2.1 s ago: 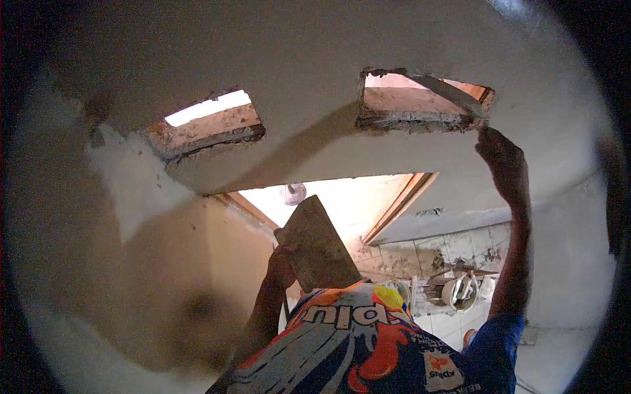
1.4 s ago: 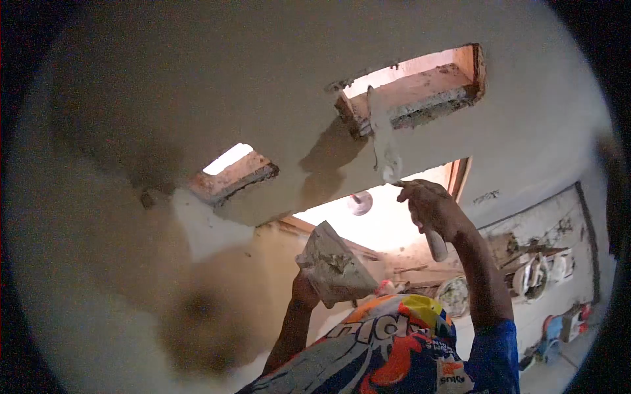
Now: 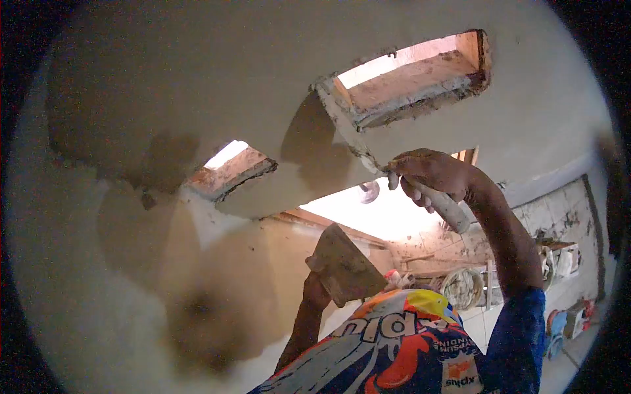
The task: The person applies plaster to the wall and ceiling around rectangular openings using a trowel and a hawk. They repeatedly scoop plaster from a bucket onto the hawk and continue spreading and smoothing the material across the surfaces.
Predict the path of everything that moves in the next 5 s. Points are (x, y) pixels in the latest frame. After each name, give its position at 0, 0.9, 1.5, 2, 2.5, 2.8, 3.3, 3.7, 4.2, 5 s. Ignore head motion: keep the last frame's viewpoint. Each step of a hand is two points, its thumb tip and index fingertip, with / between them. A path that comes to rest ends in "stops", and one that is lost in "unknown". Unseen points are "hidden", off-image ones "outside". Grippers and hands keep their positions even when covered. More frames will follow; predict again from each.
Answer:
pointed trowel with wooden handle: (373, 165) (386, 186) (372, 186) (385, 187) (437, 129) (428, 125) (452, 130) (491, 120) (396, 174) (457, 240)
rectangular plastering hawk: (344, 266) (351, 268) (342, 271) (334, 268) (331, 269) (331, 268) (331, 270) (336, 267) (337, 265) (335, 239)
left hand: (320, 264)/(330, 252) (324, 264)/(338, 254) (320, 268)/(331, 257) (311, 266)/(324, 257) (307, 268)/(320, 258) (309, 268)/(320, 258) (311, 269)/(323, 260) (315, 266)/(326, 257) (310, 259)/(324, 251) (315, 243)/(322, 232)
right hand: (396, 169)/(400, 188) (407, 189)/(410, 206) (392, 182)/(392, 202) (412, 198)/(409, 213) (452, 158)/(453, 143) (450, 142)/(445, 131) (464, 144)/(468, 138) (505, 134)/(504, 125) (399, 202)/(397, 202) (463, 254)/(468, 243)

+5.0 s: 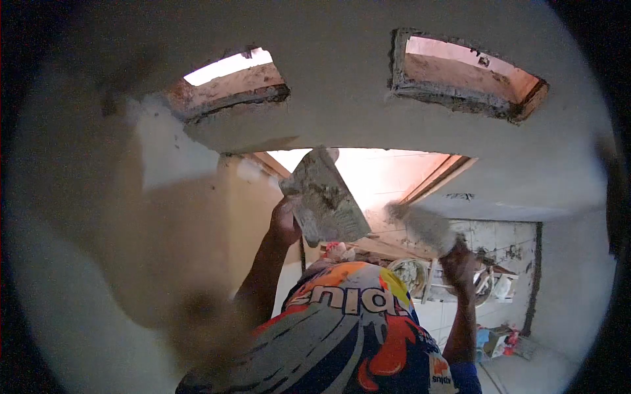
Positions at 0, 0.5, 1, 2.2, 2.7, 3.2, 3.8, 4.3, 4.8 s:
pointed trowel with wooden handle: (440, 235) (445, 207) (451, 159) (473, 170) (528, 159) (502, 169) (441, 159) (502, 188) (447, 146)
rectangular plastering hawk: (323, 199) (370, 221) (319, 220) (326, 204) (323, 211) (316, 215) (331, 212) (325, 211) (317, 222)
left hand: (301, 198)/(308, 187) (346, 224)/(356, 207) (292, 218)/(299, 210) (302, 202)/(310, 193) (307, 213)/(311, 206) (300, 211)/(308, 202) (310, 199)/(321, 194) (299, 200)/(312, 194) (300, 218)/(305, 205)
right hand: (443, 251)/(449, 241) (442, 220)/(446, 205) (450, 179)/(434, 183) (456, 189)/(461, 190) (531, 176)/(535, 179) (487, 193)/(491, 196) (431, 194)/(441, 186) (479, 210)/(480, 206) (445, 163)/(441, 171)

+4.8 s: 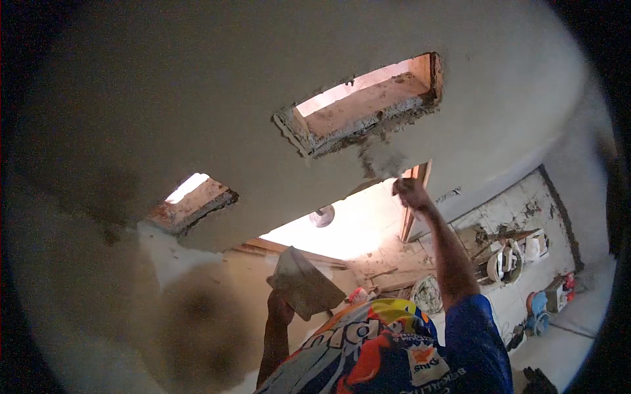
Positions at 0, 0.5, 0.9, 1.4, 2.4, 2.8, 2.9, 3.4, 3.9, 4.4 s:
pointed trowel with wooden handle: (390, 167) (441, 159) (432, 175) (469, 202) (465, 117) (451, 130) (457, 130) (492, 96) stops
rectangular plastering hawk: (305, 284) (314, 287) (322, 282) (337, 267) (338, 243) (334, 244) stops
left hand: (289, 285)/(291, 274) (291, 288)/(300, 279) (299, 280)/(306, 272) (315, 268)/(320, 260) (322, 245)/(327, 236) (316, 239)/(325, 235) (315, 240)/(324, 236) (322, 248)/(326, 241) stops
right hand: (395, 183)/(397, 192) (440, 173)/(440, 185) (432, 188)/(436, 198) (456, 229)/(454, 231) (460, 138)/(457, 140) (445, 147)/(448, 156) (445, 157)/(452, 167) (488, 126)/(499, 123) (485, 130)/(496, 132) (488, 128)/(499, 130)

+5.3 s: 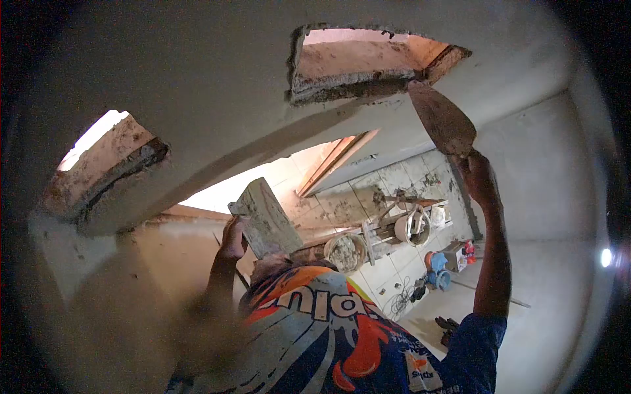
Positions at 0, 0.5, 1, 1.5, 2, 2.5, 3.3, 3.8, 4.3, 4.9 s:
pointed trowel with wooden handle: (455, 140) (422, 145) (439, 138) (446, 143) (424, 145) (426, 145) (437, 142) (396, 170) (386, 207) (392, 121)
rectangular plastering hawk: (264, 220) (268, 222) (270, 222) (274, 216) (277, 214) (272, 219) (274, 214) (277, 217) (270, 220) (270, 248)
left hand: (248, 222)/(250, 212) (250, 224)/(253, 214) (251, 220)/(255, 211) (255, 212)/(262, 205) (256, 210)/(264, 202) (250, 213)/(258, 206) (253, 211)/(262, 205) (253, 210)/(267, 201) (258, 224)/(258, 212) (259, 254)/(253, 236)
right hand: (458, 155)/(464, 158) (407, 165)/(409, 179) (418, 153)/(422, 166) (423, 160)/(425, 176) (408, 164)/(411, 179) (408, 162)/(411, 176) (413, 159)/(414, 177) (382, 197)/(381, 209) (374, 224)/(378, 235) (387, 135)/(382, 139)

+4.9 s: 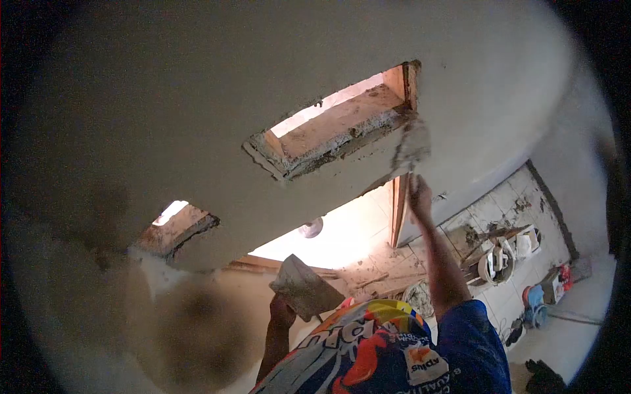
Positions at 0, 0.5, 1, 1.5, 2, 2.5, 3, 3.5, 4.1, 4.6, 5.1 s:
pointed trowel with wooden handle: (413, 161) (366, 187) (440, 181) (380, 182) (411, 162) (390, 161) (448, 140) (356, 190) (380, 176) (422, 168) (430, 165)
rectangular plastering hawk: (306, 288) (319, 283) (306, 300) (316, 278) (307, 280) (312, 278) (312, 280) (313, 283) (313, 292) (315, 290) (317, 284)
left hand: (293, 291)/(294, 278) (309, 291)/(305, 280) (293, 306)/(292, 299) (305, 287)/(303, 278) (291, 284)/(296, 279) (306, 288)/(302, 283) (297, 284)/(300, 279) (298, 290)/(298, 283) (294, 292)/(299, 283) (292, 285)/(300, 278) (293, 281)/(301, 271)
right hand: (409, 177)/(411, 181) (377, 200)/(382, 204) (431, 198)/(436, 194) (404, 183)/(414, 179) (431, 157)/(439, 155) (413, 153)/(406, 152) (462, 141)/(479, 138) (369, 208)/(375, 206) (391, 194)/(395, 193) (428, 183)/(428, 186) (430, 178)/(431, 182)

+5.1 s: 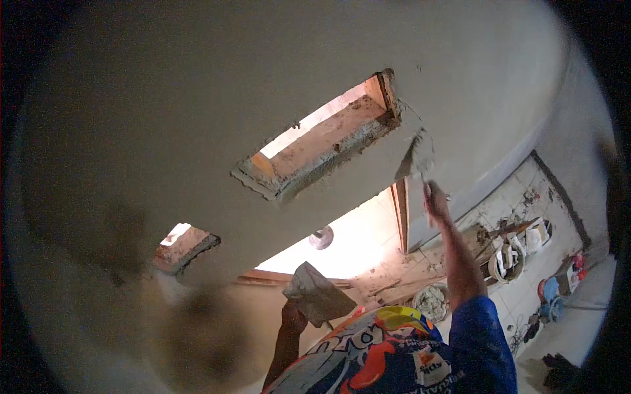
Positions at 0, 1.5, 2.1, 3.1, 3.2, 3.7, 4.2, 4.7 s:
pointed trowel with wooden handle: (423, 169) (442, 240) (450, 196) (395, 176) (397, 178) (398, 166) (404, 164) (392, 159)
rectangular plastering hawk: (318, 295) (334, 252) (355, 263) (326, 269) (319, 271) (322, 271) (320, 272) (331, 269)
left hand: (295, 293)/(303, 283) (308, 247)/(321, 235) (337, 273)/(347, 268) (308, 274)/(314, 268) (302, 276)/(309, 270) (307, 271)/(314, 269) (304, 275)/(310, 272) (316, 278)/(319, 271)
right hand: (424, 183)/(426, 187) (437, 265)/(444, 256) (442, 223)/(449, 206) (390, 192)/(393, 190) (389, 197)/(395, 194) (395, 185)/(400, 184) (394, 187)/(406, 189) (388, 182)/(403, 175)

